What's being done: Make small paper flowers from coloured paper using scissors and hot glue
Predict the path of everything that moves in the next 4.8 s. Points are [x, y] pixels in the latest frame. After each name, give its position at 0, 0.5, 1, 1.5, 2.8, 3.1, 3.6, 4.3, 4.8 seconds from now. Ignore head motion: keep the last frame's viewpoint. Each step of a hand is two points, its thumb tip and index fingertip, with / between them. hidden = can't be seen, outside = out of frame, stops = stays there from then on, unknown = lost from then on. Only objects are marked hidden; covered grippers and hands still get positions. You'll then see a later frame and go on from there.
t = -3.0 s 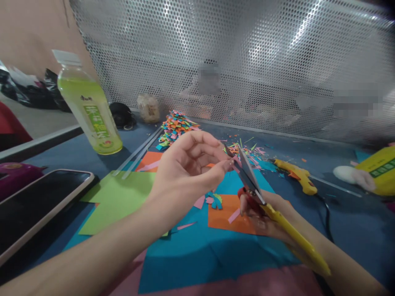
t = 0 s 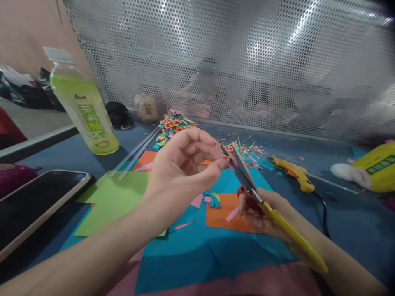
left hand: [226, 161]/[217, 149] [226, 161]/[217, 149] [226, 159]/[217, 149] [225, 157]/[216, 147] [226, 163]/[218, 142] stops
right hand: [247, 211]/[245, 211] [249, 210]/[245, 210] [246, 210]/[245, 211] [246, 219]/[250, 216] [242, 217]/[250, 214] [246, 213]/[251, 214] [241, 219]/[249, 214] stops

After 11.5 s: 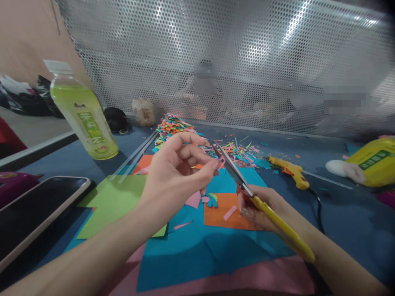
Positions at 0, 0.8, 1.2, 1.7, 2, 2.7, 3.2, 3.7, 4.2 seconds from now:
small pink paper cutout: [221, 162] [218, 159] [219, 158] [221, 158] [221, 159] [219, 154] [220, 158] stops
left hand: [219, 162]/[207, 147] [214, 155]/[202, 142] [217, 156]/[206, 140] [217, 157]/[206, 143] [217, 157]/[204, 141] [216, 150]/[208, 140] [218, 158]/[209, 139] [221, 159]/[210, 142] [220, 160]/[211, 142]

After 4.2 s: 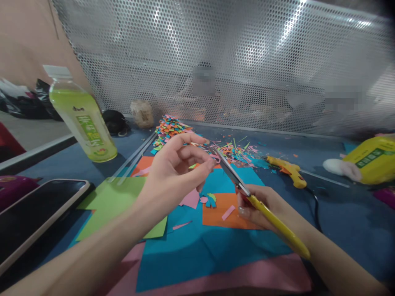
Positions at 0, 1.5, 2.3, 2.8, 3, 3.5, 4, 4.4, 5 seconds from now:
scissors with yellow and red handles: [250, 197] [249, 198] [249, 198] [254, 200] [255, 204] [253, 201] stops
left hand: [216, 161]/[207, 144] [213, 158]/[202, 141] [212, 159]/[201, 140] [218, 173]/[209, 131] [225, 183]/[217, 133] [215, 165]/[206, 135] [213, 161]/[201, 127] [215, 164]/[204, 128] [216, 165]/[206, 134]
right hand: [230, 215]/[248, 211] [231, 217]/[246, 212] [231, 218]/[247, 213] [239, 216]/[247, 215] [239, 222]/[244, 221] [234, 215]/[246, 212] [233, 212]/[245, 209] [233, 215]/[246, 211] [233, 217]/[244, 211]

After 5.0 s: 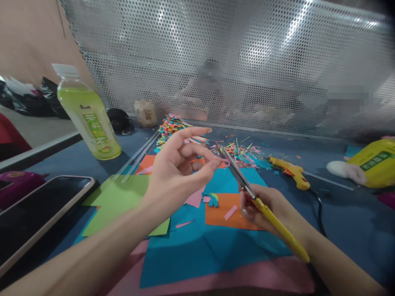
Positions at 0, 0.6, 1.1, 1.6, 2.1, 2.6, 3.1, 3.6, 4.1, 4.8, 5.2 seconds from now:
scissors with yellow and red handles: [256, 201] [254, 201] [259, 207] [261, 214] [262, 216] [262, 218] [262, 220] [263, 221] [263, 221] [262, 221] [261, 219]
small pink paper cutout: [224, 163] [221, 160] [224, 161] [225, 166] [221, 171] [219, 177] [222, 179] [223, 179] [223, 180] [223, 180] [222, 176]
left hand: [222, 164]/[212, 133] [220, 162]/[206, 131] [223, 168]/[211, 117] [225, 174]/[218, 118] [225, 181]/[227, 127] [225, 184]/[229, 130] [227, 187]/[232, 125] [227, 191]/[230, 126] [226, 189]/[230, 127] [228, 189]/[236, 129] [226, 183]/[229, 128]
right hand: [236, 217]/[247, 211] [234, 218]/[248, 212] [249, 222]/[249, 225] [244, 234]/[250, 234] [254, 231]/[245, 227] [250, 238]/[249, 233] [246, 244]/[244, 233] [245, 245]/[246, 234] [246, 244]/[243, 234] [248, 244]/[249, 234] [246, 241]/[249, 232]

